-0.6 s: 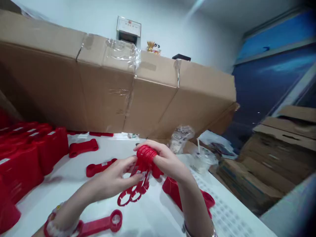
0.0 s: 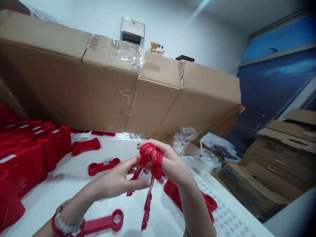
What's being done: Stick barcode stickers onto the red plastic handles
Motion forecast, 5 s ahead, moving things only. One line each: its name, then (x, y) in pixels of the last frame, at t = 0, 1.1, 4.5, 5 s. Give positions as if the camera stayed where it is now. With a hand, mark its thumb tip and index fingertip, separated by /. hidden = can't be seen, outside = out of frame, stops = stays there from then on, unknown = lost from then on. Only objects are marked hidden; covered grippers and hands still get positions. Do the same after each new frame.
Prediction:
bunch of red plastic handles: (147, 176) (142, 163) (94, 163) (94, 163)
bunch of red plastic handles: (99, 224) (99, 224) (113, 218) (136, 148)
white sticker backing strip: hidden (107, 194) hidden (140, 143)
left hand: (149, 181)/(152, 162) (147, 181)/(142, 177) unknown
right hand: (143, 150)/(138, 150) (156, 155)/(144, 144) (127, 223)/(121, 216) (140, 154)/(136, 152)

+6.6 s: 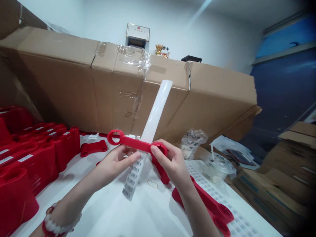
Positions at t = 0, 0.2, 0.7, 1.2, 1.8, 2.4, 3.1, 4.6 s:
bunch of red plastic handles: (137, 144) (139, 141) (138, 141) (140, 139) (141, 139) (141, 141) (136, 151) (137, 145)
white sticker backing strip: (147, 140) (151, 135) (151, 131) (149, 132) (149, 136) (145, 149) (140, 156) (142, 153)
barcode sticker: hidden hidden hidden hidden hidden (134, 167) hidden (99, 120)
barcode sticker: hidden hidden hidden hidden hidden (129, 183) (127, 182) (76, 103)
barcode sticker: hidden hidden hidden hidden hidden (125, 193) (120, 193) (107, 177)
left hand: (140, 151)/(141, 153) (143, 157)/(138, 154) (138, 155)/(137, 155) (140, 160)/(140, 154) (138, 163)/(146, 153) (137, 146)/(133, 153) (132, 143)/(129, 155) (97, 143)/(75, 134)
right hand: (150, 144)/(152, 155) (152, 143)/(153, 153) (148, 144)/(150, 153) (148, 143)/(152, 151) (148, 143)/(151, 151) (150, 139)/(153, 151) (148, 149)/(149, 161) (148, 143)/(149, 156)

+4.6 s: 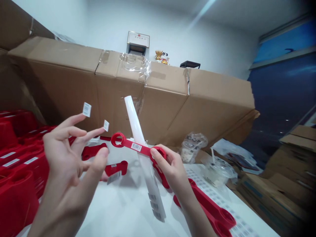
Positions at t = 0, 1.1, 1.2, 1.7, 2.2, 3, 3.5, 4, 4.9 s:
bunch of red plastic handles: (139, 148) (135, 153) (135, 153) (136, 152) (135, 151) (137, 154) (141, 153) (145, 154) (140, 162)
white sticker backing strip: (144, 156) (136, 157) (134, 149) (146, 139) (140, 168) (142, 167) (151, 167) (160, 174) (149, 174)
barcode sticker: (136, 147) (135, 153) (135, 153) (136, 152) (135, 151) (139, 155) (151, 179) (156, 182) (150, 193)
barcode sticker: (106, 125) hidden hidden hidden hidden hidden hidden (113, 143) (130, 160)
barcode sticker: (87, 109) hidden hidden hidden hidden hidden hidden (113, 133) (123, 138)
barcode sticker: (114, 177) hidden hidden hidden hidden hidden hidden (113, 162) (120, 187)
left hand: (104, 146)/(85, 137) (129, 140)/(127, 136) (130, 140)/(128, 136) (132, 144)/(134, 140) (130, 140)/(136, 141) (111, 142)/(111, 140) unknown
right hand: (150, 146)/(151, 159) (150, 150)/(151, 165) (150, 150)/(150, 164) (151, 149)/(144, 157) (150, 148)/(153, 163) (154, 158)/(148, 157) (158, 150)/(153, 154) (161, 151)/(156, 158) (155, 158)/(149, 167)

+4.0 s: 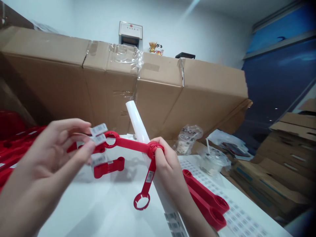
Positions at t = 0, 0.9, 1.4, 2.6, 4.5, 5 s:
bunch of red plastic handles: (138, 149) (132, 158) (132, 157) (143, 144) (136, 155) (138, 151)
white sticker backing strip: (154, 168) (143, 169) (143, 169) (159, 165) (153, 163) (156, 165)
barcode sticker: (150, 176) (144, 188) (142, 187) (156, 172) (156, 179) (156, 183)
barcode sticker: (99, 140) (121, 156) (122, 154) (138, 141) (138, 157) (150, 182)
barcode sticker: (99, 129) (112, 133) (110, 129) (57, 100) hidden (107, 130)
barcode sticker: (99, 160) (110, 186) hidden hidden hidden hidden
left hand: (101, 136)/(91, 125) (117, 151)/(111, 134) (116, 148)/(114, 134) (103, 151)/(83, 125) (105, 151)/(117, 143) (109, 135)/(111, 136)
right hand: (155, 145)/(149, 152) (149, 152)/(143, 162) (147, 153)/(141, 162) (159, 141)/(153, 147) (157, 142)/(151, 151) (156, 145)/(152, 154)

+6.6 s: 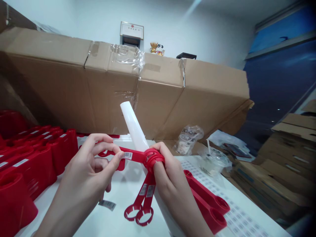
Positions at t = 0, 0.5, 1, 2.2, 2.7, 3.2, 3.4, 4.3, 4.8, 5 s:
bunch of red plastic handles: (140, 158) (138, 156) (135, 152) (139, 153) (139, 152) (137, 153) (135, 159) stops
white sticker backing strip: (148, 167) (146, 166) (144, 170) (156, 164) (153, 164) (151, 166) (144, 168) (144, 169) stops
barcode sticker: (151, 191) (146, 187) (138, 181) hidden hidden hidden hidden hidden hidden hidden
barcode sticker: (143, 190) (140, 186) (133, 178) hidden hidden hidden hidden hidden hidden hidden
barcode sticker: (127, 155) (129, 151) (126, 145) (136, 156) (141, 179) hidden hidden hidden hidden hidden
barcode sticker: (107, 205) (116, 188) hidden hidden hidden (116, 168) (117, 163) (119, 164) (119, 163) (121, 156)
left hand: (126, 150)/(112, 144) (125, 146)/(114, 140) (120, 138)/(108, 130) unknown
right hand: (154, 155)/(148, 164) (151, 154)/(146, 162) (142, 150)/(141, 158) (155, 143)/(153, 150) (153, 146)/(151, 153) (151, 147)/(147, 156) (146, 153)/(141, 162) (147, 155)/(142, 165) stops

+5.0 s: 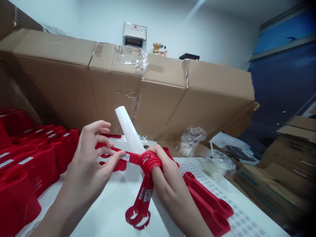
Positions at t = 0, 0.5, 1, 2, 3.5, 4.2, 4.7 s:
bunch of red plastic handles: (139, 161) (139, 154) (139, 146) (145, 145) (170, 132) (145, 155) (144, 157)
white sticker backing strip: (147, 171) (149, 166) (153, 163) (158, 165) (176, 150) (153, 162) (151, 163)
barcode sticker: (125, 157) (128, 149) (135, 144) (154, 169) hidden hidden hidden
left hand: (121, 148)/(109, 127) (129, 142)/(113, 131) (111, 132)/(107, 139) (114, 136)/(105, 132) (180, 219)/(179, 206) (132, 147)/(126, 154) (129, 149)/(125, 158)
right hand: (149, 155)/(144, 167) (153, 152)/(147, 160) (153, 141)/(149, 148) (157, 142)/(155, 147) (183, 136)/(179, 136) (157, 151)/(153, 160) (157, 151)/(153, 164)

